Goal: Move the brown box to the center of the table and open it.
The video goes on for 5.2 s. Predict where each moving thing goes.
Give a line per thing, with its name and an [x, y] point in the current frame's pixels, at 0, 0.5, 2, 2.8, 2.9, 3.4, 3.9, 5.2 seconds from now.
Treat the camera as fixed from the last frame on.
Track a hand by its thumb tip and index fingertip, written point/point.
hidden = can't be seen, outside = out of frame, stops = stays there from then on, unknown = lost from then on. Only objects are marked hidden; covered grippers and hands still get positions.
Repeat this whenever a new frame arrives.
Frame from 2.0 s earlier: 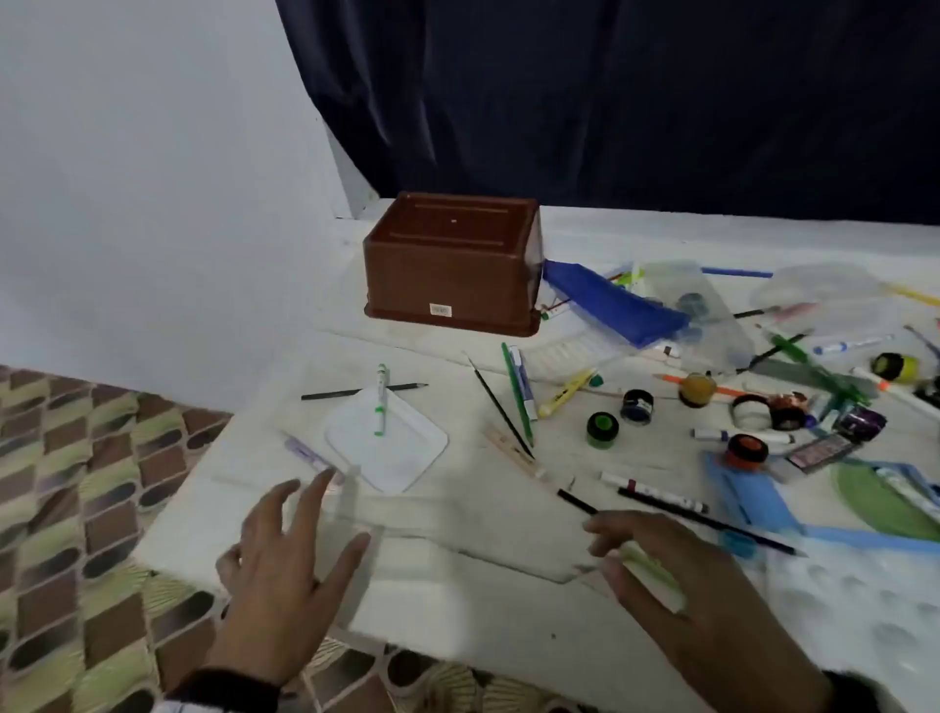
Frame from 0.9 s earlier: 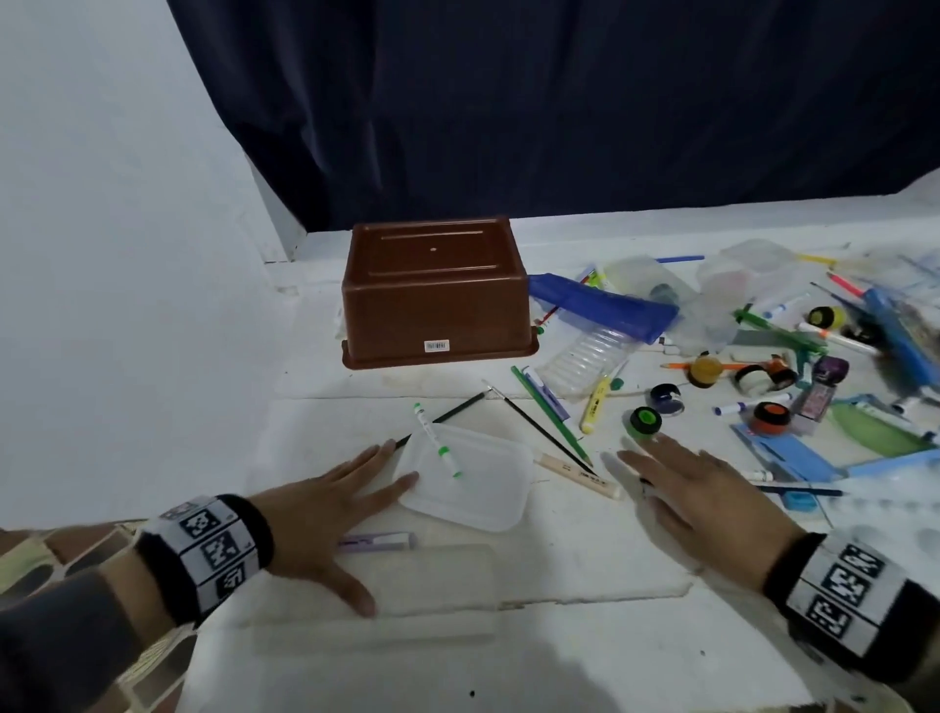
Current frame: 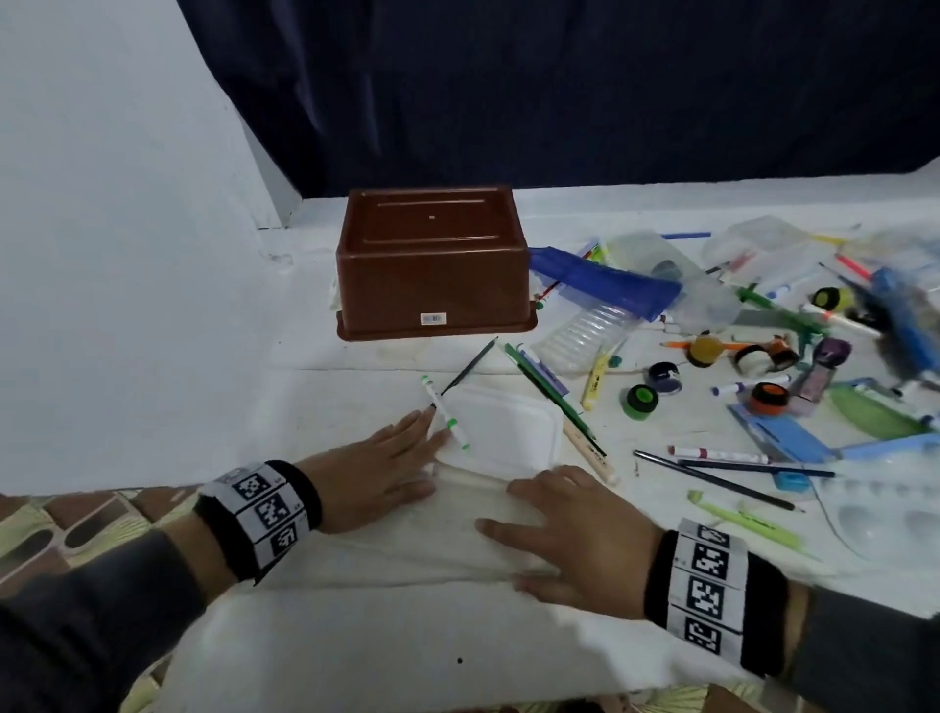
brown plastic box: [433, 260] [433, 260] [433, 260] [433, 260] [433, 260] [436, 266] [437, 276] [462, 449]
small white plastic lid: [496, 434] [593, 405] [701, 352] stops
white marker with green ends: [445, 412] [557, 368] [592, 349] stops
lilac highlighter: hidden hidden [535, 376] [573, 264] [617, 256] hidden hidden [631, 332]
dark green pencil: [467, 369] [547, 328] [588, 309] [588, 309] [588, 309] hidden hidden hidden
flat clear plastic lid: [441, 529] [569, 479] [653, 434] stops
left hand: [436, 483]/[452, 421] [507, 503]/[537, 376] [488, 335]/[486, 309] [401, 241]/[397, 220] [409, 239]/[406, 225] [378, 225]/[360, 206] [371, 244]/[320, 202] [243, 471]/[258, 413]
right hand: [520, 591]/[490, 526] [632, 559]/[610, 495] [632, 331]/[621, 327] [607, 294]/[595, 277] [631, 271]/[626, 254] [502, 202]/[520, 207] [498, 229]/[511, 229] [630, 454]/[631, 396]

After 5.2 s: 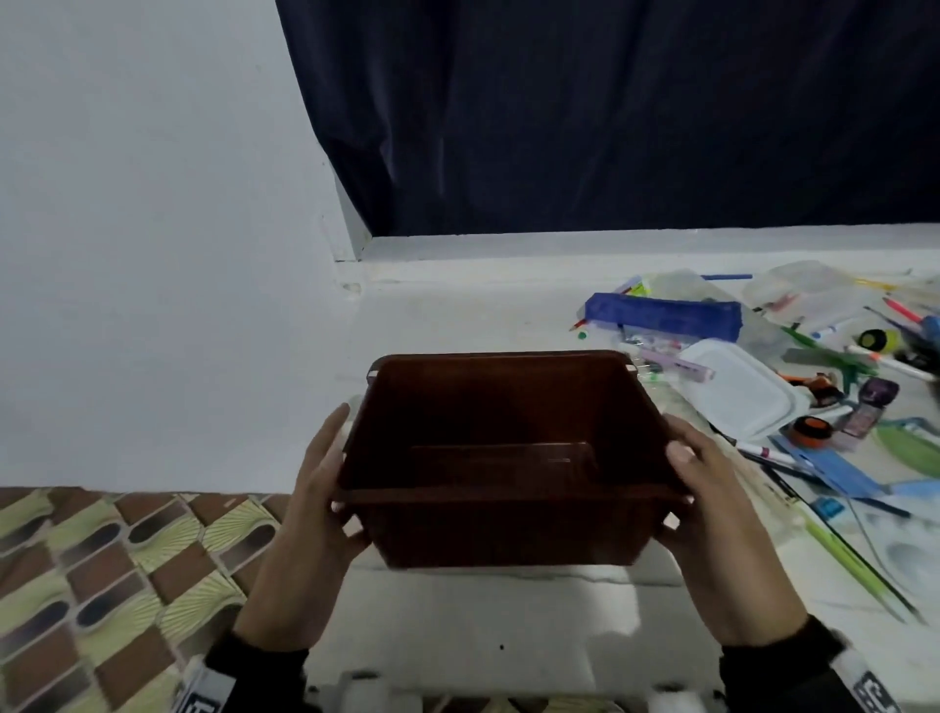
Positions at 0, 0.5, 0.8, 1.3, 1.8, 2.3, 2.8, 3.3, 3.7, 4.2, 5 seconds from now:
brown plastic box: [508, 459] [502, 469] [488, 460] stops
left hand: [341, 444]/[352, 401] [384, 519]/[372, 469] [651, 599]/[636, 556] outside outside outside outside outside outside outside [854, 243]/[816, 147]
right hand: [666, 457]/[667, 408] [686, 503]/[693, 443] outside outside outside outside outside outside outside outside outside

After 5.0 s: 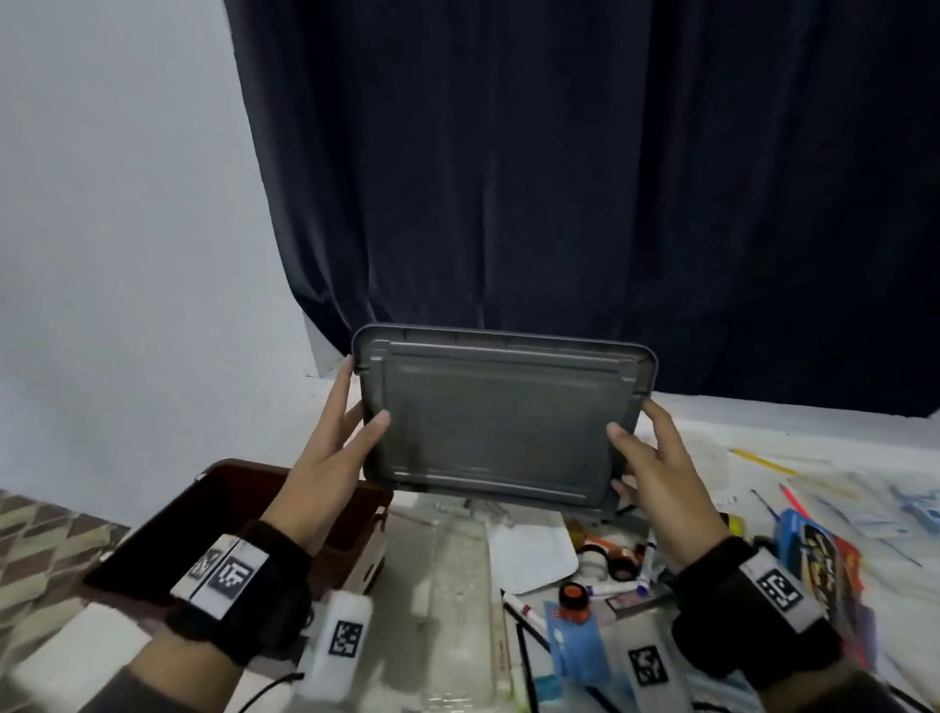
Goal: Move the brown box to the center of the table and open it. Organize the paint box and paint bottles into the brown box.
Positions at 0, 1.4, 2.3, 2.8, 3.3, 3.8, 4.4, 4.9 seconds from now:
gray box lid: [502, 419] [355, 453] [374, 496] stops
blue neon pencil box sleeve: outside outside outside outside outside [762, 647] [872, 695] outside
left hand: [387, 408]/[357, 344] [196, 415]/[216, 423] [185, 420]/[220, 403] [361, 520]/[379, 510] [489, 616]/[491, 583] [577, 536]/[581, 531] [614, 522]/[610, 493] [861, 673]/[873, 629]
right hand: [613, 422]/[620, 386] [368, 462]/[370, 440] [375, 495]/[376, 460] [604, 638]/[601, 617] outside/[665, 642] [708, 601]/[742, 523] [839, 626]/[881, 559] outside

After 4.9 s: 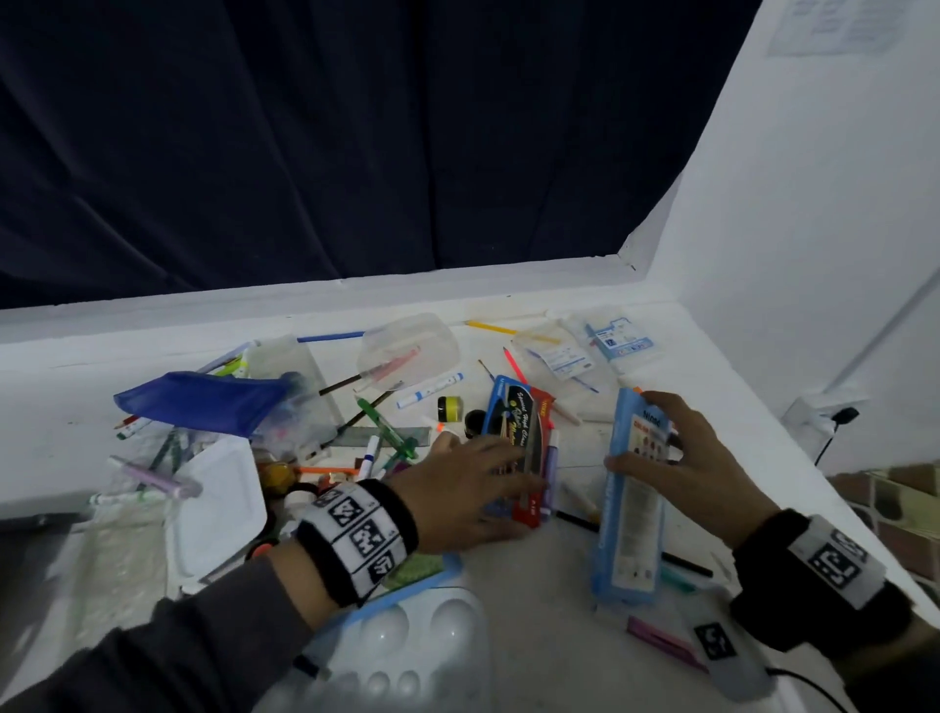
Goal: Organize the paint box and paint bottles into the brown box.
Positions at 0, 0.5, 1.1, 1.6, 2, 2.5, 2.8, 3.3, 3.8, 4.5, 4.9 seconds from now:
blue neon pencil box sleeve: [634, 500] [558, 602] [545, 592] [548, 550] [530, 537] [504, 565] [491, 564] [490, 501] [499, 564] [547, 562] [529, 600]
blue pencil box tray: [358, 574] [358, 574] [410, 534] [340, 429] [368, 487] [389, 615] [387, 633] [393, 637] [409, 630] [373, 544] [330, 604]
blue and red color pen box: [519, 441] [489, 395] stops
green protractor: [419, 569] [419, 569] [425, 551] [391, 496] [361, 446] stops
left hand: [527, 526]/[544, 476] [480, 464]/[505, 429] [429, 591]/[438, 521] [313, 378]/[294, 362] [309, 500]/[328, 473] [297, 570]/[379, 554] [359, 594]/[454, 609] [413, 581]/[454, 568] [331, 687]/[455, 591] [432, 644]/[412, 499] [402, 680]/[376, 543]
right hand: [604, 462]/[633, 398] [507, 581]/[502, 463] [489, 574]/[489, 463] [504, 533]/[498, 431] [489, 534]/[488, 415] [469, 575]/[460, 464] [469, 601]/[474, 492] [519, 534]/[495, 496] [544, 529]/[514, 485] [520, 615]/[535, 474] [515, 669]/[468, 545]

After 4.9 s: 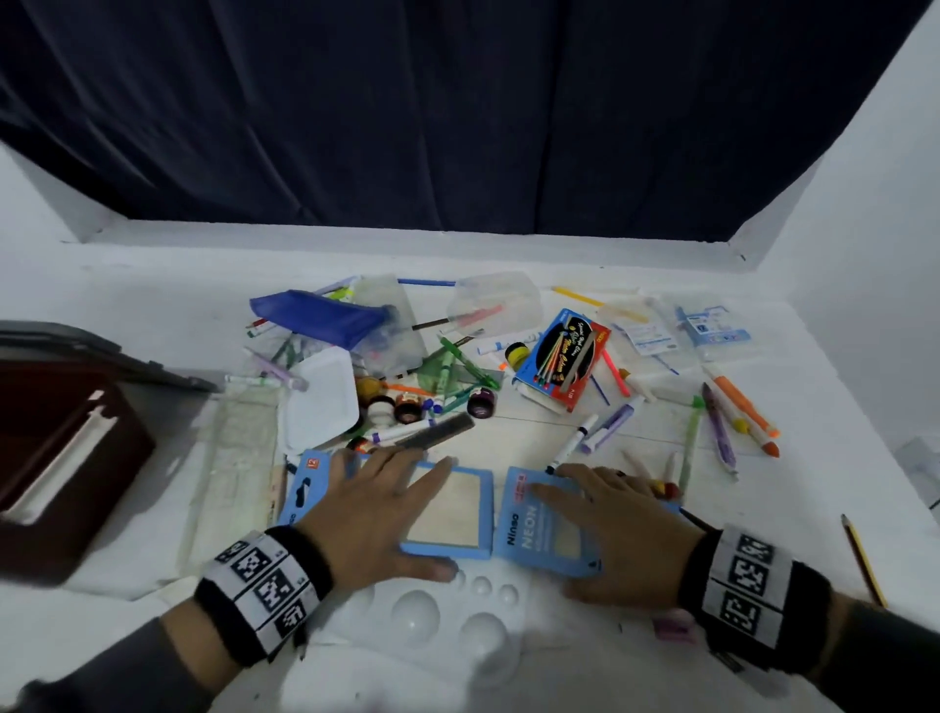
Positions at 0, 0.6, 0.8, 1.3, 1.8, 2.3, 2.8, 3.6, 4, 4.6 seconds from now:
blue neon pencil box sleeve: [580, 529] [566, 504] [568, 487] [567, 469] [567, 479] [555, 483] [606, 505] [542, 572] [515, 595] [556, 549]
blue pencil box tray: [397, 504] [392, 488] [387, 455] [392, 452] [406, 462] [439, 474] [517, 380] [491, 432] [489, 447] [551, 443]
white paint palette: [429, 610] [429, 610] [429, 610] [429, 610] [429, 610] [429, 610] [429, 610] [374, 539] [384, 552] [392, 547]
left hand: [456, 567]/[447, 456] [465, 549]/[468, 456] [461, 502]/[454, 418] [472, 519]/[478, 420] [475, 550]/[480, 412] [489, 544]/[485, 425] [449, 464]/[460, 434] [376, 547]/[393, 499] [471, 543]/[483, 468] [530, 552]/[533, 480]
right hand: [555, 586]/[529, 476] [526, 562]/[504, 458] [532, 541]/[517, 438] [534, 533]/[520, 426] [534, 544]/[517, 441] [514, 551]/[504, 442] [559, 505]/[577, 416] [499, 537]/[487, 478] [520, 511]/[522, 493] [657, 616]/[655, 594]

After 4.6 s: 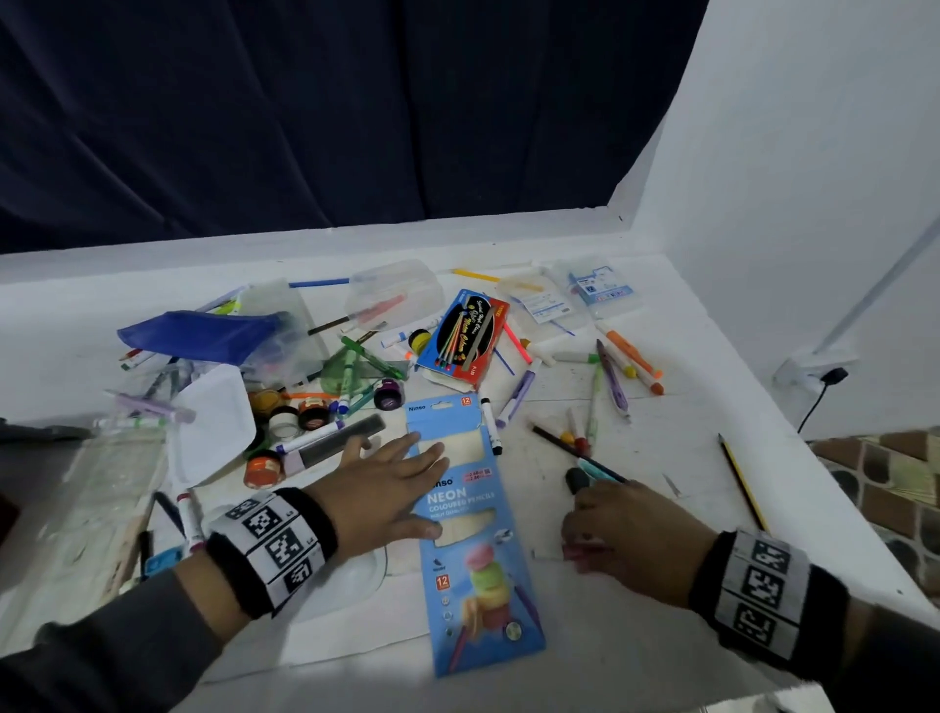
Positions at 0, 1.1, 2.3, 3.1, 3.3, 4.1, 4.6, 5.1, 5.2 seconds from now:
flat clear plastic lid: [88, 529] [88, 529] [19, 515] [58, 533] [60, 525] outside outside outside outside
long clear plastic case: [279, 334] [279, 334] [263, 305] [278, 375] [275, 400] [248, 531] [262, 522] [222, 642] [224, 647]
left hand: [442, 531]/[447, 461] [352, 432]/[346, 440] [101, 530]/[84, 479] [115, 592]/[70, 542] [110, 580]/[77, 552] [8, 506]/[45, 478] outside [67, 621]/[120, 620] [76, 630]/[133, 622]
right hand: [568, 562]/[566, 542] [452, 388]/[454, 386] [258, 343]/[292, 323] [295, 421]/[295, 380] [301, 445]/[300, 405] [315, 526]/[281, 522] [351, 504]/[332, 511] [304, 506]/[336, 568] [299, 538]/[338, 577]

